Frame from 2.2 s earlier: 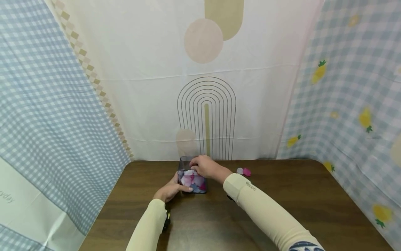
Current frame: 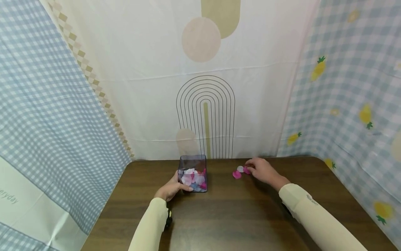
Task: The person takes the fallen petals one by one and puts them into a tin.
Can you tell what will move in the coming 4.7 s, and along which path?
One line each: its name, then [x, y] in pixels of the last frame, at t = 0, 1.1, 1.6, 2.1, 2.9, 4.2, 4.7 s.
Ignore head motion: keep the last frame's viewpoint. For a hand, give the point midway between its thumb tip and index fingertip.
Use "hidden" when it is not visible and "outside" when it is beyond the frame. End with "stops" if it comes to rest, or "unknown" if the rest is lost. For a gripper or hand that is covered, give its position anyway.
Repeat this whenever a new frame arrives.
white petal bunched with a pink petal: [242, 169] [243, 170] [244, 169] [241, 165] [217, 169] [189, 164] [189, 164]
right hand: [248, 166] [246, 171] [247, 170] [244, 166] [220, 170] [193, 166] [193, 166]

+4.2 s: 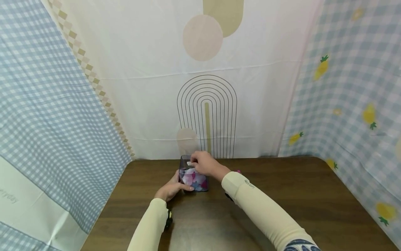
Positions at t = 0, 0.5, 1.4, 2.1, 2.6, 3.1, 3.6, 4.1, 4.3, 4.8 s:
right hand: [194, 165] [194, 165] [195, 165] [192, 165] [192, 165] [192, 162] [216, 156] [247, 170] [246, 173] [238, 176]

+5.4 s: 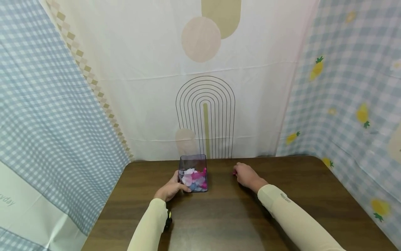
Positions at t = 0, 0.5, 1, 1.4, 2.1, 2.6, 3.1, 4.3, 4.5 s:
magenta petal: [235, 173] [234, 172] [236, 171] [228, 166] [209, 166] [204, 162] [195, 158] [193, 163] [193, 164]
right hand: [238, 175] [238, 175] [237, 174] [229, 167] [210, 168] [205, 164] [195, 160] [194, 166] [194, 166]

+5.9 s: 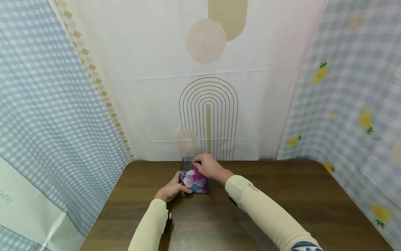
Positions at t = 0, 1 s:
right hand: [194, 164] [241, 165]

